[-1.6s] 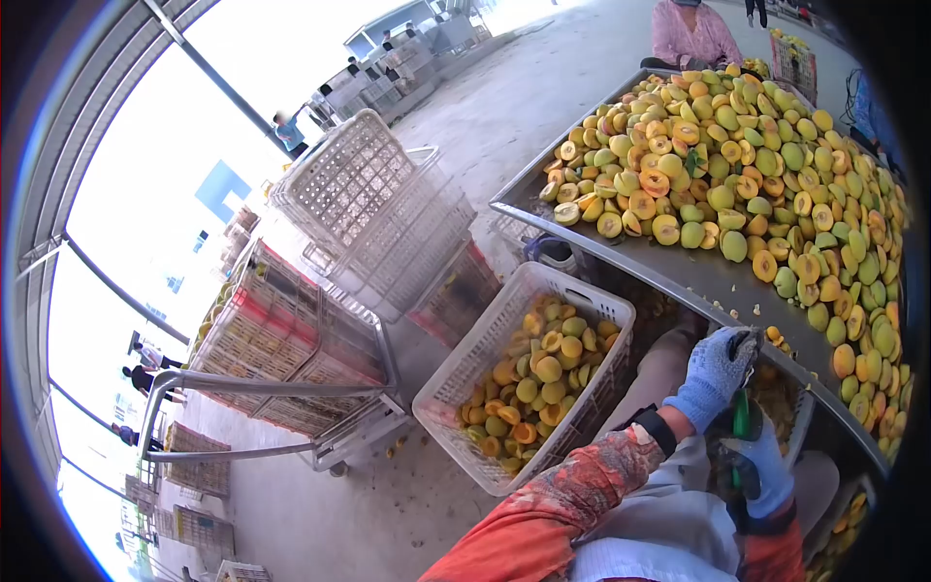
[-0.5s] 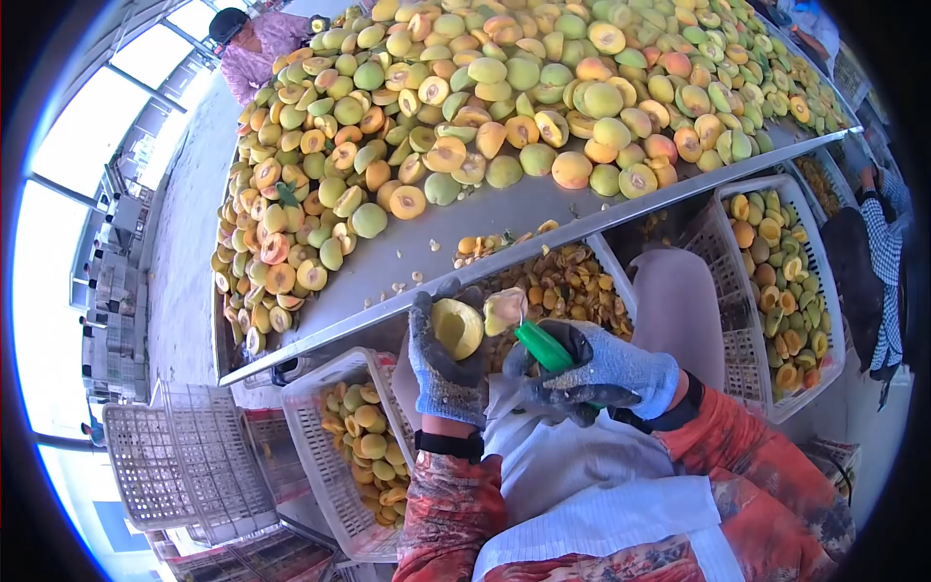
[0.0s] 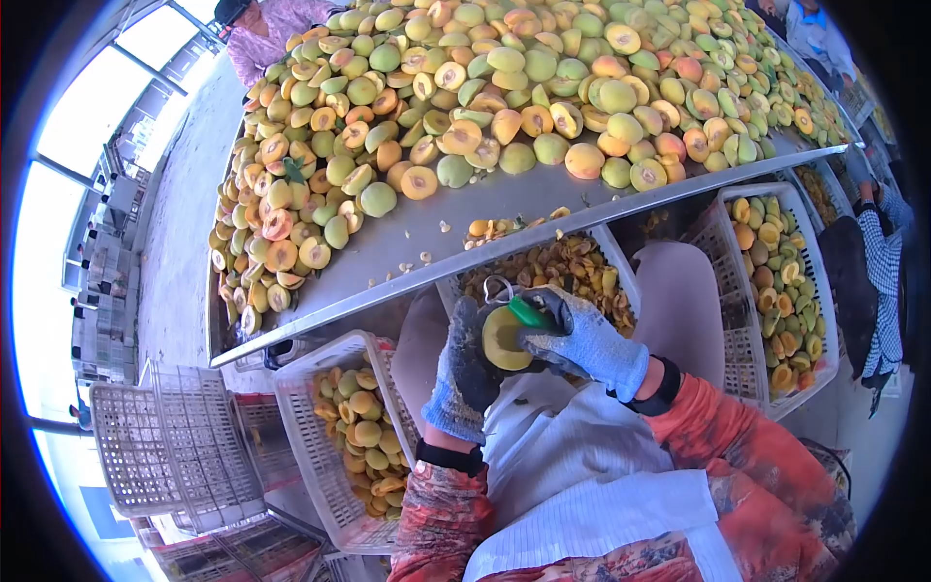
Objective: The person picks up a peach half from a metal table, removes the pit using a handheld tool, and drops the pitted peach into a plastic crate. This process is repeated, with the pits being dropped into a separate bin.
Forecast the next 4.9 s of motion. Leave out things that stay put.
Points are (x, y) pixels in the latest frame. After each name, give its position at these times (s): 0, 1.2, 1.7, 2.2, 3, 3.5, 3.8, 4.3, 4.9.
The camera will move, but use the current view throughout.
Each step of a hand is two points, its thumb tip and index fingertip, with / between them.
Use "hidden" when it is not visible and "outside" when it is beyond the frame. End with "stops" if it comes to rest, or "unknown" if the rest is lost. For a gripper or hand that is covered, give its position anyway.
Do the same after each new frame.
green-handled pitting tool: (525, 311) (545, 328) (627, 179) (460, 42) (508, 67) (635, 151) (579, 206) (512, 307) (543, 343)
yellow-green peach half: (505, 339) (356, 424) hidden hidden hidden hidden hidden hidden hidden
yellow peach half: hidden hidden hidden hidden hidden hidden (419, 142) (480, 297) (494, 289)
left hand: (480, 320)/(503, 291) (340, 401)/(344, 393) (226, 246)/(218, 235) (384, 145)/(362, 116) (416, 108)/(405, 109) (462, 107)/(443, 100) (409, 143)/(432, 134) (465, 283)/(465, 264) (463, 282)/(471, 261)
right hand: (526, 333)/(525, 303) (548, 351)/(546, 317) (619, 200)/(614, 166) (461, 50)/(458, 38) (512, 80)/(502, 65) (633, 168)/(630, 143) (582, 240)/(580, 197) (517, 332)/(534, 308) (531, 329)/(507, 342)

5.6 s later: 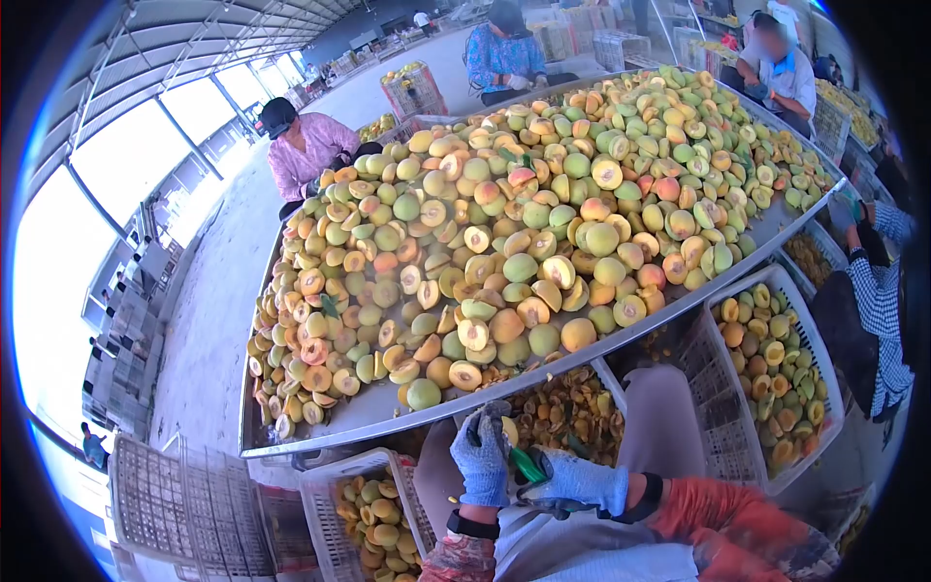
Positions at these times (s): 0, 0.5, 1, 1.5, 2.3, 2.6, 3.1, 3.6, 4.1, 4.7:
green-handled pitting tool: (525, 464) (534, 457) (547, 419) (547, 439) (493, 489) (536, 453) (575, 426) (520, 447) (500, 464) (513, 478)
yellow peach half: (506, 432) (515, 429) (484, 417) (477, 451) (469, 463) (377, 496) hidden hidden hidden hidden
orange blushed peach half: (465, 375) (465, 375) (465, 375) (465, 375) (465, 375) (465, 375) (468, 380) (465, 417) (501, 438) (482, 448)
left hand: (492, 417)/(499, 408) (507, 408)/(523, 408) (498, 419)/(475, 392) (489, 448)/(481, 428) (449, 445)/(459, 432) (383, 488)/(376, 479) (475, 380)/(458, 360) (460, 424)/(446, 399) (466, 447)/(459, 424) (499, 468)/(467, 433)
right hand: (519, 495)/(520, 478) (538, 486)/(522, 478) (545, 435)/(547, 424) (545, 459)/(545, 435) (498, 505)/(500, 482) (534, 474)/(533, 444) (569, 444)/(573, 415) (520, 470)/(524, 443) (503, 481)/(509, 461) (507, 480)/(508, 493)

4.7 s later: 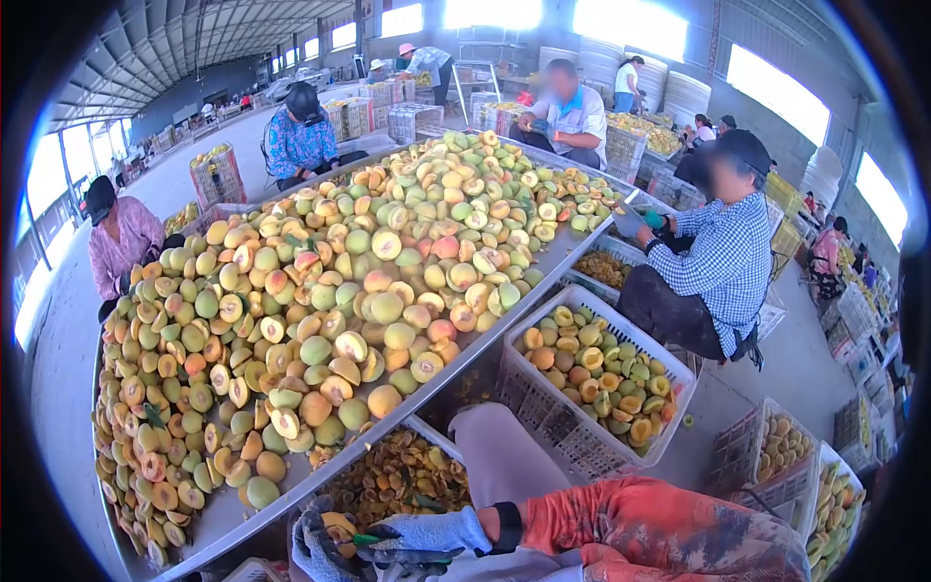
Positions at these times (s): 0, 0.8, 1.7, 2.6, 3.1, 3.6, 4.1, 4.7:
green-handled pitting tool: (370, 543) (371, 549) (371, 504) (363, 507) (374, 526) (358, 544) (364, 562) (379, 499)
orange blushed peach half: (337, 530) (350, 524) (307, 507) (363, 533) (330, 531) (321, 540) (324, 544) hidden
left hand: (351, 536)/(306, 512) (331, 504)/(336, 497) (312, 508)/(311, 490) (343, 509)/(356, 499) (288, 516)/(323, 507) (280, 521)/(308, 504) (281, 520)/(311, 504) (260, 493)/(231, 489)
right hand: (365, 545)/(374, 558) (394, 563)/(389, 558) (372, 520)/(365, 508) (365, 523)/(357, 499) (377, 548)/(376, 534) (362, 555)/(364, 542) (372, 577)/(358, 559) (385, 516)/(374, 488)

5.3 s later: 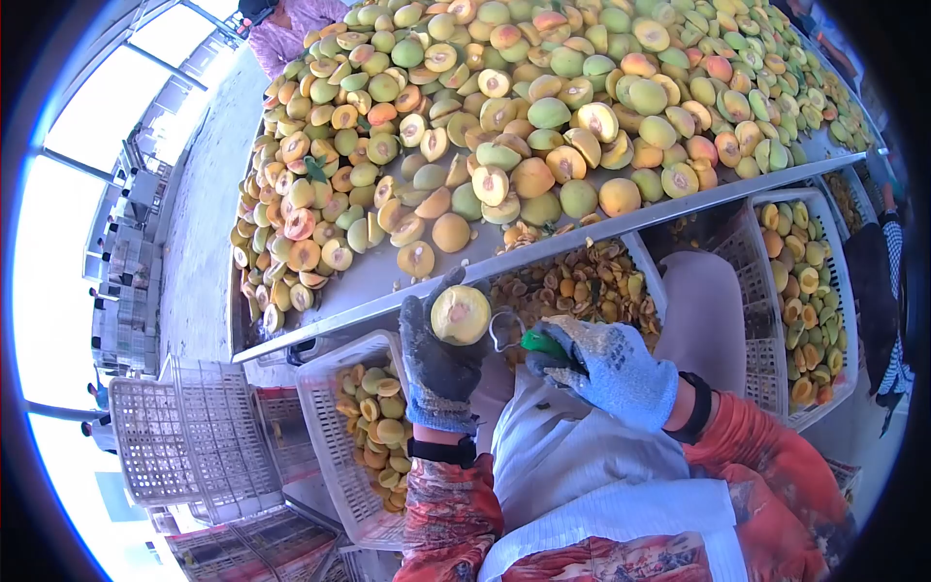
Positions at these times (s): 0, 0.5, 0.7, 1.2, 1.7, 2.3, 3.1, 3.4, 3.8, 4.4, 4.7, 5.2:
green-handled pitting tool: (540, 343) (534, 382) (539, 404) (534, 363) (539, 399) (541, 405) (545, 421) (546, 417) (541, 417) (538, 409) (549, 379) (573, 325)
green peach half: (460, 314) (497, 368) (505, 378) (511, 351) (517, 367) (510, 352) (515, 367) (511, 379) (517, 360) (520, 356) (520, 321) (517, 322)
left hand: (452, 308)/(456, 276) (498, 371)/(495, 327) (509, 387)/(498, 338) (479, 329)/(489, 314) (492, 352)/(498, 334) (490, 341)/(489, 321) (496, 358)/(497, 335) (502, 361)/(525, 343) (493, 343)/(496, 327) (496, 331)/(513, 316) (480, 294)/(500, 282) (525, 322)/(505, 279)
right hand: (541, 369)/(549, 337) (540, 413)/(551, 377) (534, 435)/(542, 403) (579, 390)/(556, 346) (558, 422)/(549, 382) (534, 454)/(538, 415) (542, 469)/(543, 431) (545, 469)/(540, 429) (533, 469)/(531, 439) (532, 463)/(523, 424) (547, 425)/(539, 397) (567, 339)/(558, 329)

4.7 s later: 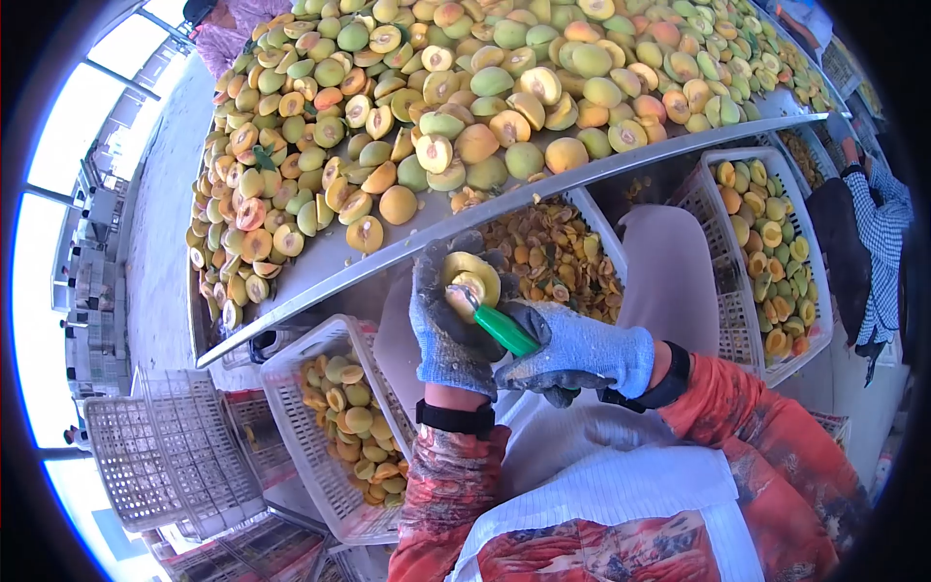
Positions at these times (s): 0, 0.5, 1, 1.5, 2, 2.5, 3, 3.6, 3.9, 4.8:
green-handled pitting tool: (503, 329) (524, 275) (540, 266) (515, 336) (508, 357) (561, 280) (566, 277) (492, 312) (498, 332) (519, 322)
green peach half: (471, 281) (467, 275) (511, 306) (462, 324) (478, 312) (356, 380) hidden hidden hidden hidden
orange peach half: (399, 204) (399, 204) (399, 204) (399, 204) (399, 204) (399, 204) (402, 197) (436, 294) (456, 318) (498, 304)
left hand: (425, 251)/(446, 240) (471, 271)/(448, 231) (519, 317)/(489, 250) (435, 312)/(454, 281) (440, 291)/(459, 273) (341, 363)/(341, 345) (421, 205)/(388, 183) (389, 272)/(421, 252) (416, 298)/(438, 281) (474, 278)/(469, 261)
right hand: (506, 377)/(496, 350) (519, 287)/(510, 282) (531, 294)/(517, 269) (523, 352)/(521, 315) (520, 367)/(512, 339) (554, 304)/(568, 278) (567, 304)/(566, 256) (498, 340)/(504, 302) (500, 364)/(515, 333) (543, 355)/(537, 297)

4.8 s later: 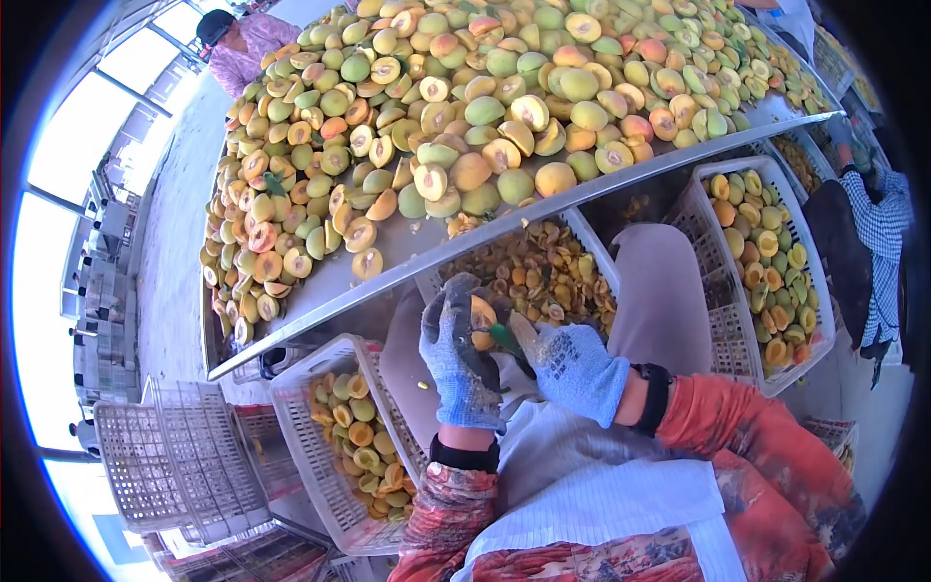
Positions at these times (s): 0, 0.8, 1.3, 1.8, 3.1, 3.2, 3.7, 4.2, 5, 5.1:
green-handled pitting tool: (505, 338) (512, 334) (548, 285) (518, 280) (483, 346) (489, 336) (527, 308) (474, 323) (487, 386) (496, 371)
orange peach half: (483, 322) (479, 307) (411, 298) (466, 306) (361, 414) (358, 427) hidden hidden hidden hidden
yellow-orange peach half: (367, 263) (367, 263) (367, 263) (367, 263) (367, 263) (367, 263) (367, 259) (382, 307) (443, 338) (452, 328)
left hand: (459, 298)/(457, 282) (455, 275)/(476, 263) (370, 286)/(397, 261) (474, 339)/(445, 261) (361, 402)/(357, 391) (354, 417)/(353, 409) (365, 259)/(344, 261) (346, 291)/(370, 270) (409, 321)/(422, 303) (415, 299)/(437, 286)
right hand: (528, 368)/(521, 315) (516, 374)/(489, 345) (548, 315)/(547, 289) (507, 313)/(497, 281) (479, 374)/(475, 348) (486, 365)/(483, 339) (526, 330)/(524, 293) (486, 347)/(479, 300) (473, 355)/(468, 407) (487, 338)/(475, 397)

